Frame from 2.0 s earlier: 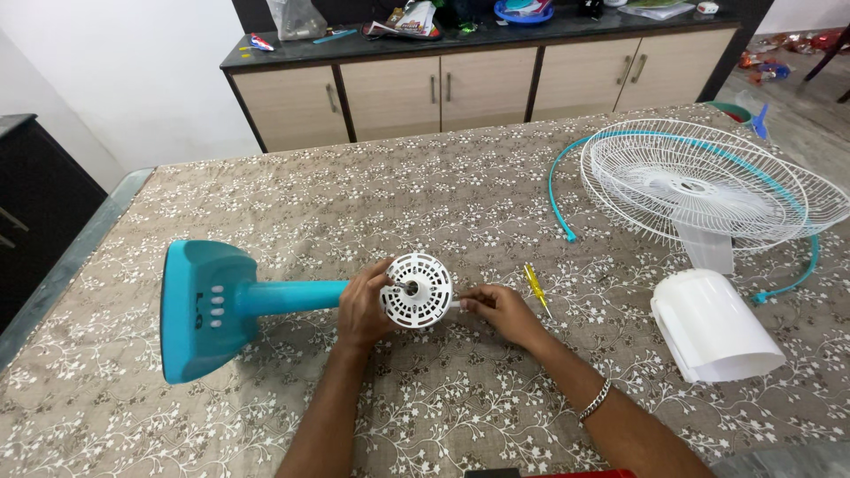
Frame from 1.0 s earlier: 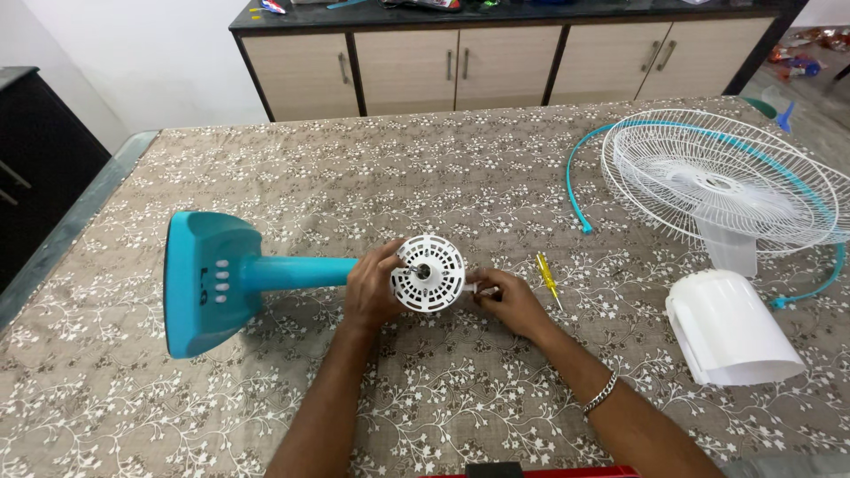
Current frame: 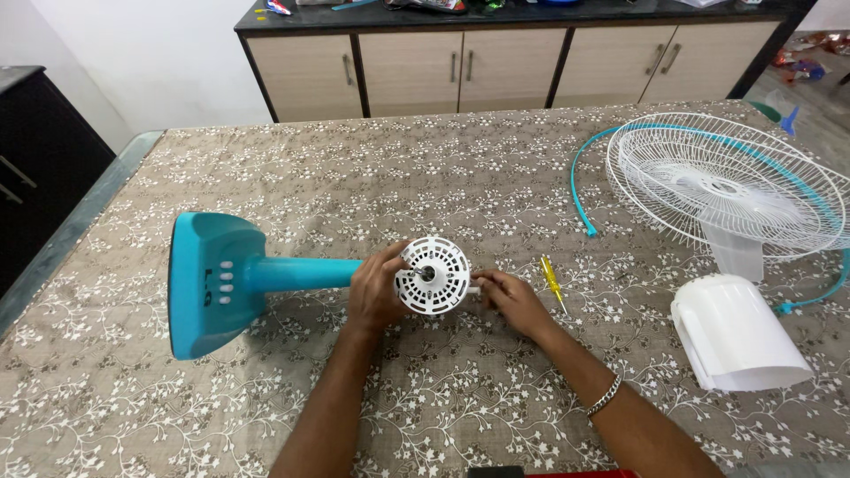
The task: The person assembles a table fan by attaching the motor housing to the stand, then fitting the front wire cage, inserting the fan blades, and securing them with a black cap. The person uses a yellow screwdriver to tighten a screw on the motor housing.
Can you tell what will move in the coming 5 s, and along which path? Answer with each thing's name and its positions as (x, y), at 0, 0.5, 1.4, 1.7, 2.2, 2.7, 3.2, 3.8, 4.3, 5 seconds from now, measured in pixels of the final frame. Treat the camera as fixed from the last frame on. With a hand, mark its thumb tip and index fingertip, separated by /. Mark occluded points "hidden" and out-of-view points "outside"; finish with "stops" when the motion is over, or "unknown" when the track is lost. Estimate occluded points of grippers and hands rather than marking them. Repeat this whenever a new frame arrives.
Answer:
white plastic motor cover: (737, 333) (737, 333) (737, 333) (737, 333) (737, 333) (737, 333) (737, 333) (743, 338) (681, 286) (503, 269)
left hand: (432, 290)/(403, 259) (434, 293)/(404, 260) (435, 293)/(406, 257) (435, 292)/(406, 255) (433, 290)/(405, 257) (435, 295)/(409, 257) (443, 307)/(414, 244) (446, 310)/(418, 238) (446, 312)/(421, 244) (436, 296)/(392, 255)
right hand: (483, 288)/(476, 281) (478, 301)/(471, 284) (479, 291)/(475, 290) (482, 298)/(477, 292) (480, 301)/(476, 291) (482, 293)/(483, 270) (680, 263)/(715, 247) (713, 306)/(732, 273) (687, 256)/(709, 225) (528, 231)/(538, 224)

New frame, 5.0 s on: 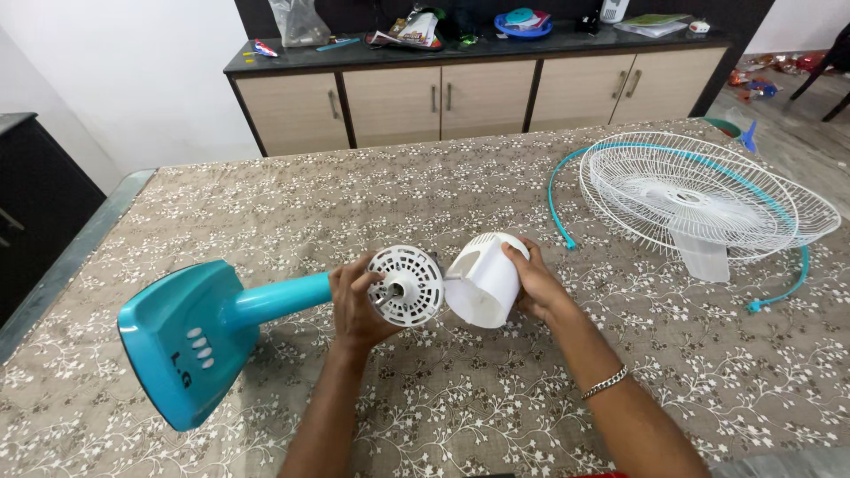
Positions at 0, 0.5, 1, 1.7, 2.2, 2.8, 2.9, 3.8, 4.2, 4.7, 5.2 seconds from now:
teal fan stand with motor: (292, 295) (297, 298) (297, 296) (308, 295) (326, 296) (325, 293) (324, 293) (307, 274) (314, 275) (314, 272) (305, 293)
white plastic motor cover: (485, 280) (476, 294) (479, 294) (493, 275) (470, 261) (466, 269) (460, 270) (450, 284) (447, 285) (448, 271) (437, 275)
left hand: (424, 311)/(379, 273) (430, 313)/(393, 280) (432, 313)/(393, 275) (433, 304)/(401, 291) (445, 320)/(428, 303) (450, 319)/(428, 301) (448, 317)/(428, 299) (426, 292)/(397, 243) (403, 305)/(391, 251) (334, 278)/(377, 295) (366, 269)/(394, 276)
right hand: (507, 245)/(517, 238) (492, 262)/(502, 256) (513, 254)/(486, 262) (516, 246)/(483, 250) (493, 234)/(477, 244) (487, 251)/(461, 265) (482, 255)/(470, 263) (480, 274)/(445, 290) (479, 272)/(453, 286) (473, 258)/(456, 271) (464, 265)/(464, 250)

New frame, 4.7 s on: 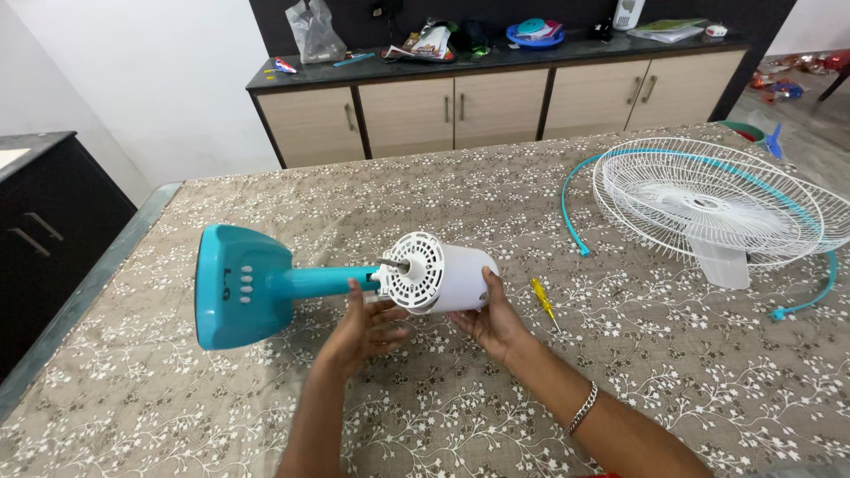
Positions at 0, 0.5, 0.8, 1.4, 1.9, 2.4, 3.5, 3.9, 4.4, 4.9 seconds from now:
teal fan stand with motor: (332, 280) (323, 301) (326, 303) (328, 302) (326, 302) (326, 302) (325, 303) (327, 281) stops
white plastic motor cover: (462, 279) (451, 282) (450, 285) stops
left hand: (351, 286)/(392, 304) (382, 277)/(410, 284) (398, 298)/(394, 301) (376, 322)/(391, 311) (376, 319)/(389, 309) (374, 317)/(387, 312) (425, 309)/(394, 309) (419, 303)/(385, 292) (412, 294)/(395, 290) (407, 295)/(392, 293)
right hand: (487, 267)/(471, 280) (479, 274)/(478, 259) (479, 276)/(482, 260) (480, 279)/(483, 264) (477, 281)/(481, 266) (475, 284)/(480, 268) (476, 280)/(482, 268) (476, 271)/(481, 262) (480, 262)/(480, 256) (484, 262)/(467, 261)

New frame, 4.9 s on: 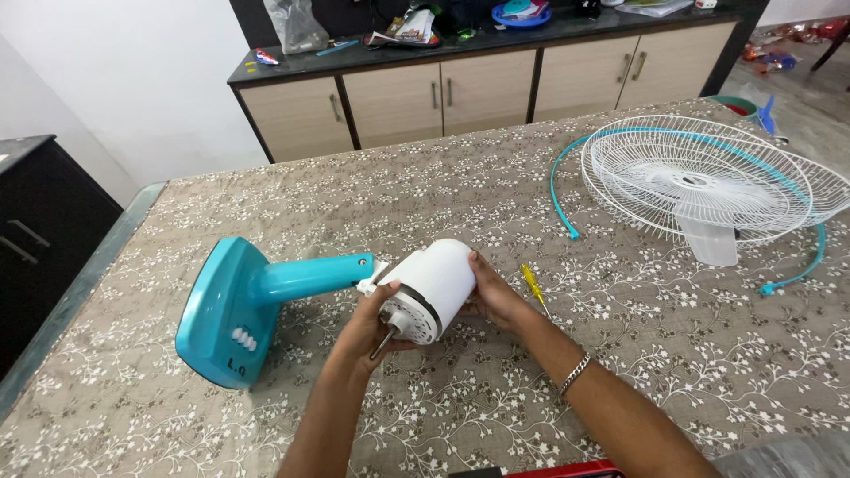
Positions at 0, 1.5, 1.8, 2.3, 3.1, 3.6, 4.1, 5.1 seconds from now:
teal fan stand with motor: (316, 276) (312, 275) (315, 277) (315, 277) (308, 274) (316, 250) (323, 242) (319, 239)
white plastic motor cover: (436, 279) (431, 277) (432, 282) (438, 272) (421, 270) (414, 265) (413, 267) (422, 273)
left hand: (395, 285)/(382, 284) (389, 281)/(393, 284) (394, 283)/(390, 281) (384, 280)/(395, 289) (371, 273)/(385, 280) (346, 258)/(377, 256) (339, 255)/(380, 259) (359, 268)/(383, 261)
right hand: (472, 249)/(457, 249) (469, 243)/(446, 254) (463, 246)/(449, 263) (466, 238)/(448, 259) (469, 236)/(455, 224) (453, 245)/(450, 212) (464, 280)/(457, 211) (454, 301)/(469, 245)

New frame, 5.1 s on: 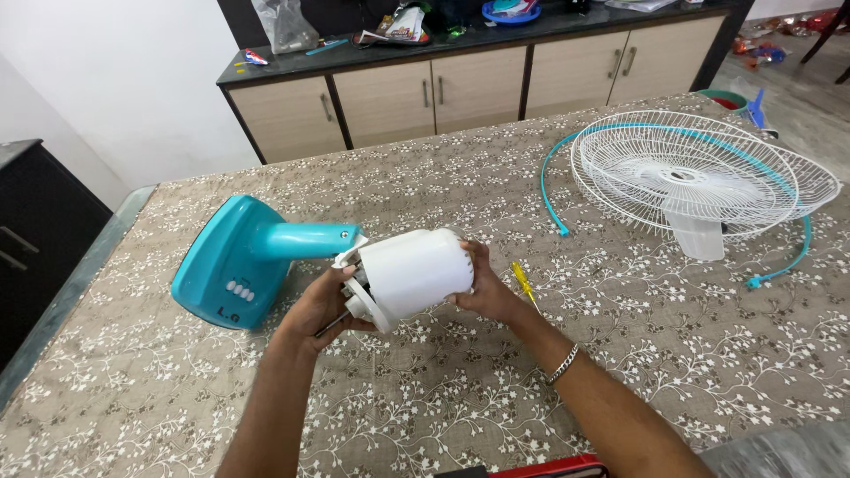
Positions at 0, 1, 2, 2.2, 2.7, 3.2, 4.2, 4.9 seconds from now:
teal fan stand with motor: (308, 240) (318, 253) (323, 269) (326, 265) (325, 269) (312, 293) (301, 293) (313, 293)
white plastic motor cover: (414, 272) (420, 283) (427, 310) (423, 315) (422, 304) (427, 278) (429, 284) (429, 288)
left hand: (349, 268)/(374, 262) (386, 292)/(381, 275) (395, 311)/(379, 294) (392, 312)/(381, 298) (387, 302)/(379, 297) (398, 301)/(383, 296) (390, 325)/(394, 279) (396, 334)/(400, 288)
right hand: (447, 300)/(461, 243) (454, 258)/(455, 241) (442, 280)/(434, 265) (434, 287)/(424, 273) (403, 358)/(395, 302) (425, 331)/(413, 306) (454, 357)/(430, 297) (446, 339)/(431, 285)

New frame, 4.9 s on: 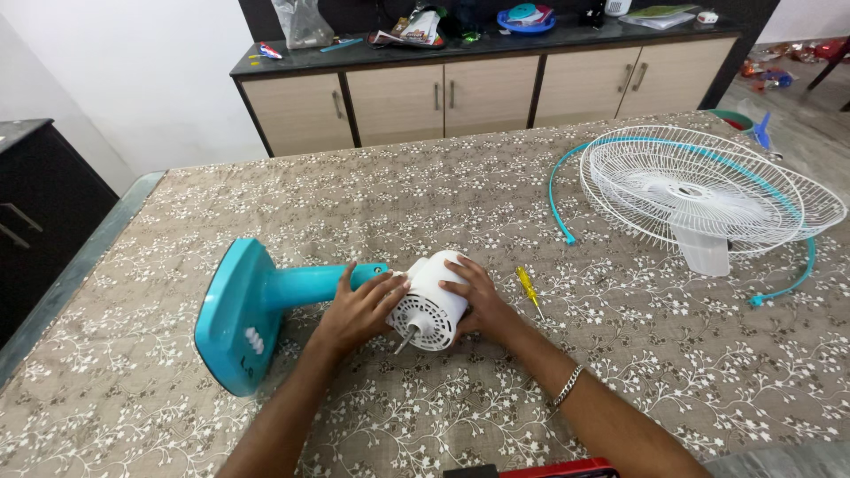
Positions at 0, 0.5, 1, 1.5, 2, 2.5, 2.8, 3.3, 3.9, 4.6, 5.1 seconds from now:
teal fan stand with motor: (321, 283) (287, 308) (291, 310) (280, 307) (280, 306) (282, 307) (282, 308) (281, 306) (291, 307) (286, 307) (266, 310)
white plastic motor cover: (436, 285) (436, 325) (432, 327) (433, 325) (433, 325) (434, 325) (434, 326) (434, 325) (434, 324) (431, 315) (430, 317)
left hand: (400, 329)/(408, 284) (405, 317)/(410, 269) (407, 320)/(401, 258) (364, 301)/(367, 283) (366, 300)/(368, 287) (368, 296)/(368, 287) (370, 302)/(367, 290) (367, 297)/(368, 288) (397, 322)/(390, 260) (392, 335)/(387, 265) (355, 329)/(357, 293)
right hand: (449, 337)/(439, 282) (469, 293)/(453, 260) (441, 333)/(460, 258) (447, 328)/(457, 266) (445, 328)/(455, 269) (447, 327)/(455, 268) (447, 327)/(454, 268) (448, 326)/(454, 268) (435, 346)/(455, 266) (445, 327)/(467, 254) (429, 338)/(468, 254)

